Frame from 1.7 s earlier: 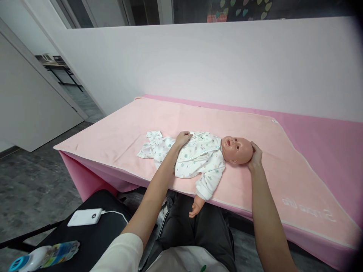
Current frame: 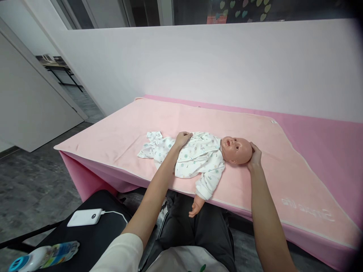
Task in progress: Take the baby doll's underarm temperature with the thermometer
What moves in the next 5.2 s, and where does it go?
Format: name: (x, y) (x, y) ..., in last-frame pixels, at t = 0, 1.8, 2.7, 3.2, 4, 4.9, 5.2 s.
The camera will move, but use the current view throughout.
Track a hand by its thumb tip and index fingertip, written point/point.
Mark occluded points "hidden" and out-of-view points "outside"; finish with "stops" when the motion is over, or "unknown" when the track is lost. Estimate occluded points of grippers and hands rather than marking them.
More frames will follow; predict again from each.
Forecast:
white patterned baby onesie: (192, 156) (188, 157) (184, 155) stops
left hand: (193, 134)/(191, 138) (202, 127)/(202, 132) (217, 151)/(216, 149) (209, 141)/(208, 141) (214, 145)/(216, 146) (213, 146)/(215, 144) (212, 147)/(216, 142)
right hand: (250, 142)/(240, 141) (209, 139)/(206, 140) (253, 178)/(253, 176) (214, 150)/(212, 143) (214, 149)/(212, 145) (214, 150)/(215, 145) (215, 150)/(217, 144)

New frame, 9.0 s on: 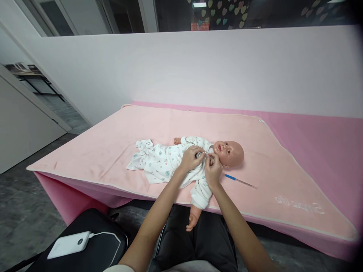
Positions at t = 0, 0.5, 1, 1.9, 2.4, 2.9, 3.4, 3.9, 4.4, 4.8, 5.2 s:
right hand: (209, 156)/(207, 156) (208, 157)/(208, 156) (209, 157)/(207, 156) (210, 157)/(209, 156) (210, 157)/(208, 156) (210, 157)/(208, 156) (210, 157)/(209, 155) (212, 161)/(211, 156) (214, 162)/(210, 157) (213, 161)/(209, 157) (207, 158)/(207, 156)

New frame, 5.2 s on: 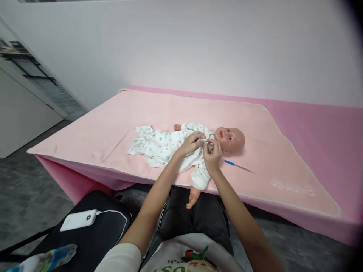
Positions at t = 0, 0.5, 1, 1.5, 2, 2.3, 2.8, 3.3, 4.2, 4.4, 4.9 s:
left hand: (206, 141)/(207, 141) (204, 140)/(205, 140) (205, 140)/(208, 137) (199, 148)/(199, 143) (196, 148)/(198, 144) stops
right hand: (207, 143)/(207, 141) (209, 144)/(207, 141) (210, 143)/(208, 139) (212, 142)/(210, 137) (200, 147)/(197, 142) (201, 147)/(197, 142) (199, 147)/(198, 146) (200, 146)/(199, 146) stops

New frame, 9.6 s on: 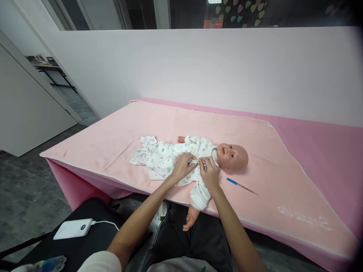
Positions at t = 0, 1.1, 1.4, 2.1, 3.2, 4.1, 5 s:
right hand: (201, 160)/(199, 160) (201, 162)/(198, 162) (200, 163)/(197, 161) (202, 161)/(199, 161) (202, 161)/(199, 160) (201, 164)/(198, 162) (197, 167)/(196, 164)

